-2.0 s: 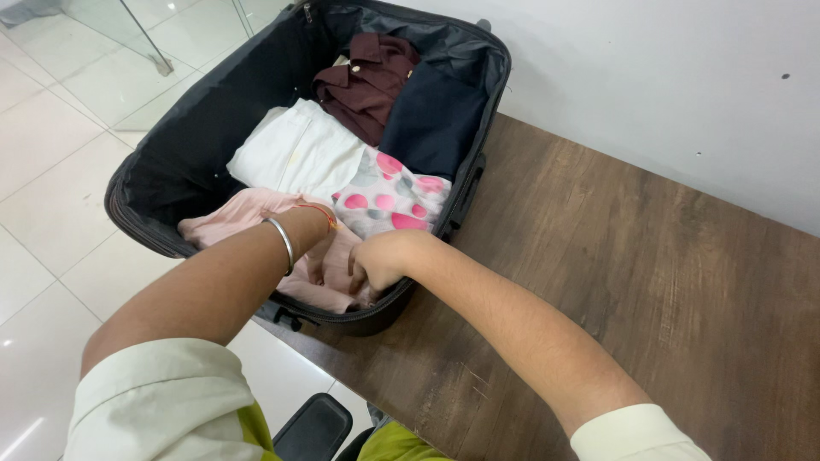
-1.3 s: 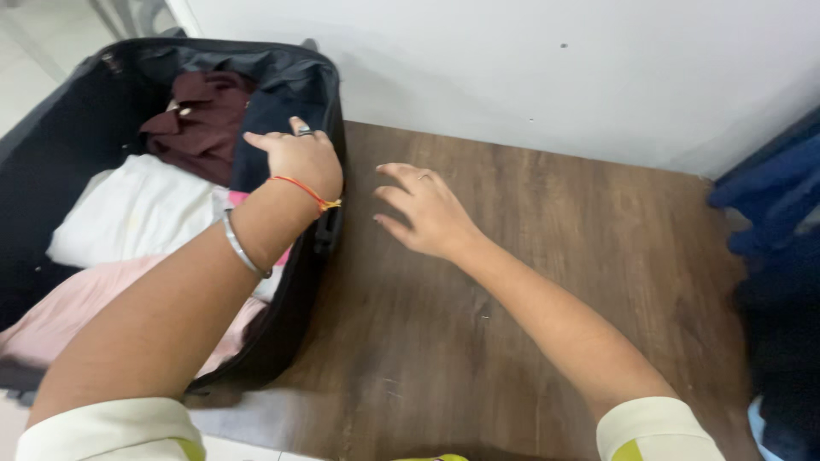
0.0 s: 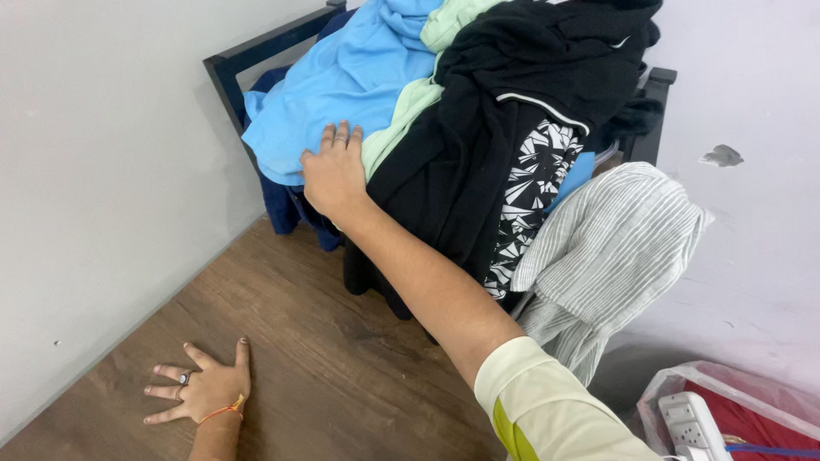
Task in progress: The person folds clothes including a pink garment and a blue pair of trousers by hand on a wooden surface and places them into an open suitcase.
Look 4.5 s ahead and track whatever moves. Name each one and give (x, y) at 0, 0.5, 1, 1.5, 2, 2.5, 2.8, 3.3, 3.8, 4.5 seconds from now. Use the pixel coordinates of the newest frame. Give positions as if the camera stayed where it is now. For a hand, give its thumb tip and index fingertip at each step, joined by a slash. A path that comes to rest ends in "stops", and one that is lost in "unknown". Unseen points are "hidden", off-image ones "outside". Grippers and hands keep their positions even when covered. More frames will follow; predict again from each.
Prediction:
light blue drawstring trousers: (343, 90) (314, 164) (311, 220) (293, 250) (311, 285) (318, 310) (320, 309) (206, 374) outside (187, 416)
mint green garment: (423, 83) (423, 83) (423, 83) (367, 218) (453, 84) (412, 159) (394, 142) hidden hidden hidden
black sweatshirt with white trim: (493, 134) (493, 134) (493, 134) (479, 163) (489, 223) (477, 252) (485, 185) (445, 142) (397, 91) (342, 100)
black and white patterned garment: (532, 192) (532, 192) (532, 192) (532, 192) (532, 192) (532, 192) (532, 192) (432, 184) (343, 177) (343, 177)
left hand: (243, 340)/(184, 342) (142, 296)/(182, 265) (166, 378)/(184, 376) outside outside (213, 413)/(162, 406) (327, 376)/(317, 325) outside outside (211, 382)/(233, 358)
right hand: (309, 171)/(312, 156) (191, 343)/(184, 345) outside/(217, 456) (367, 194)/(332, 148) (455, 42)/(456, 10) (384, 110)/(372, 53) (403, 307)/(357, 249) unknown

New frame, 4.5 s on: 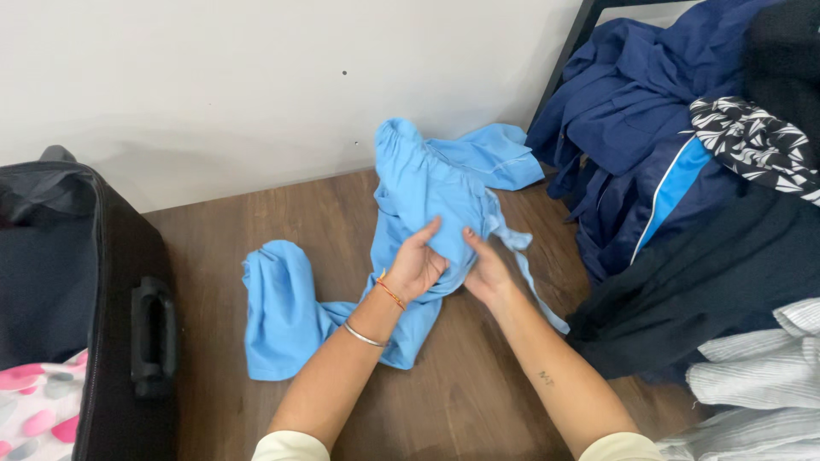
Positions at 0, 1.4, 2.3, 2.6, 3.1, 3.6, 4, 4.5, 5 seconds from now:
light blue drawstring trousers: (416, 237) (404, 331) (388, 305) (395, 325) stops
left hand: (435, 228)/(453, 225) (379, 215)/(421, 217) (302, 225)/(255, 214) (355, 229)/(331, 205) (380, 266)/(362, 231) (379, 241)/(367, 240) (374, 230)/(374, 229) (390, 250)/(390, 231) (379, 247)/(376, 235)
right hand: (459, 238)/(453, 224) (460, 258)/(436, 239) (516, 207)/(527, 185) (454, 242)/(471, 224) (439, 230)/(431, 212) (399, 251)/(392, 236) (395, 246)/(400, 240) (404, 236)/(396, 240) (411, 238)/(400, 237)

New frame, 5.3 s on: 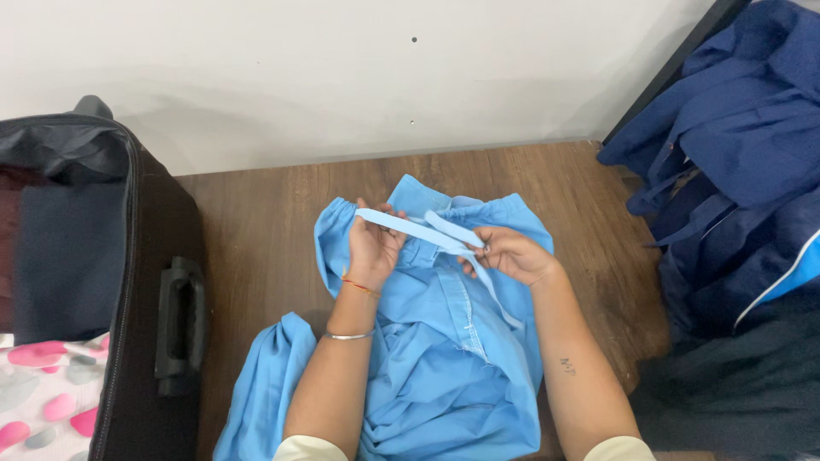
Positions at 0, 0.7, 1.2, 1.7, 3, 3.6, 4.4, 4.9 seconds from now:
light blue drawstring trousers: (436, 327) (435, 327) (433, 328) (434, 329) (443, 329) (436, 314) (432, 300) (427, 302)
left hand: (361, 205)/(384, 211) (373, 208)/(364, 215) (295, 216)/(275, 215) (394, 222)/(389, 211) (441, 234)/(447, 216) (432, 212)/(427, 208) (426, 201)/(423, 198) (407, 198)/(396, 197)
right hand: (488, 244)/(472, 245) (516, 210)/(512, 206) (502, 212)/(498, 210) (475, 259)/(470, 252) (454, 209)/(460, 215) (443, 203)/(451, 196) (455, 196)/(457, 201) (504, 182)/(497, 196)

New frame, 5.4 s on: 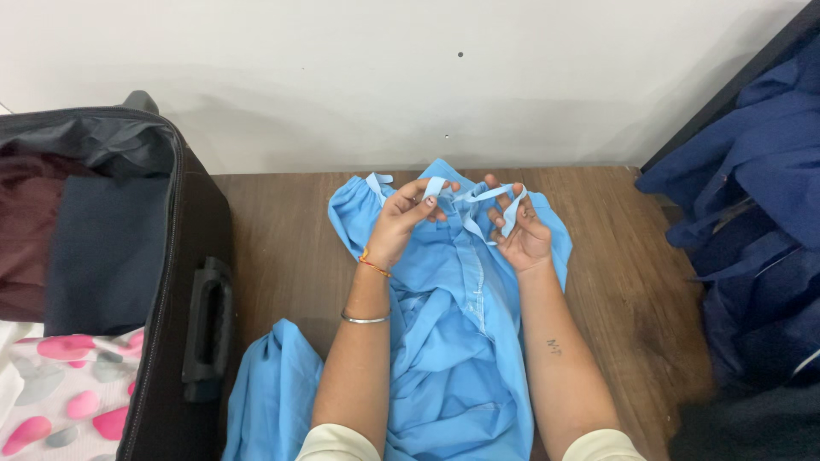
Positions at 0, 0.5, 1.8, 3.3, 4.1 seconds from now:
left hand: (435, 199)/(448, 190) (459, 220)/(454, 202) (471, 226)/(457, 209) (445, 201)/(436, 202) (434, 190)/(431, 200)
right hand: (518, 210)/(514, 188) (464, 221)/(466, 201) (472, 197)/(466, 199) (457, 217)/(469, 193) (481, 200)/(481, 200)

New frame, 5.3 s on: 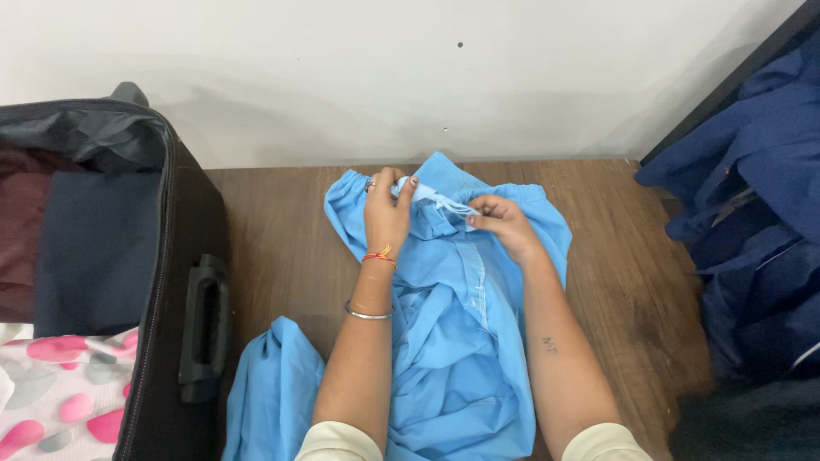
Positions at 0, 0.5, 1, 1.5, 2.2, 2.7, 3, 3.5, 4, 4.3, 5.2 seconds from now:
light blue drawstring trousers: (451, 318) (448, 317) (451, 317) (452, 317) (452, 319) (453, 317) (449, 318) (448, 320) (443, 339) (441, 363) (695, 118)
left hand: (416, 179)/(405, 182) (410, 193)/(395, 195) (453, 187)/(464, 202) (468, 210)/(461, 192) (449, 185)/(457, 195) (446, 184)/(441, 189) (392, 174)/(386, 176) (365, 211)/(318, 186) (360, 240)/(349, 229) (343, 286)/(324, 275) (345, 88)/(357, 26)
right hand: (470, 219)/(468, 211) (569, 177)/(550, 198) (464, 211)/(461, 217) (475, 182)/(480, 188) (453, 208)/(474, 180) (481, 197)/(484, 185) (533, 177)/(539, 174) (503, 214)/(541, 192) (503, 234)/(537, 212) (541, 298)/(549, 265) outside

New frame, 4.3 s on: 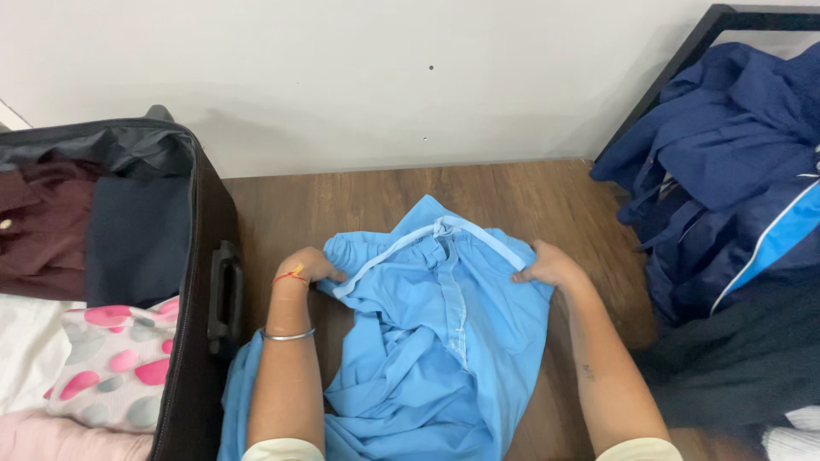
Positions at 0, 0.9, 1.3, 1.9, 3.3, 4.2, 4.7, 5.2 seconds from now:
light blue drawstring trousers: (429, 339) (586, 107) (494, 233) (464, 251) (390, 291) (341, 312) (356, 237) (329, 293)
left hand: (340, 275)/(323, 267) (344, 92)/(351, 51) (348, 266)/(332, 226) (438, 364)/(438, 357) (14, 174)/(47, 130) outside/(15, 75) (59, 163)/(48, 167) (139, 184)/(89, 167)
right hand: (513, 277)/(519, 250) outside (556, 268)/(559, 254) (498, 279)/(496, 217) (643, 312)/(644, 292) (703, 283)/(688, 256) (712, 148)/(728, 122) (567, 249)/(583, 213)

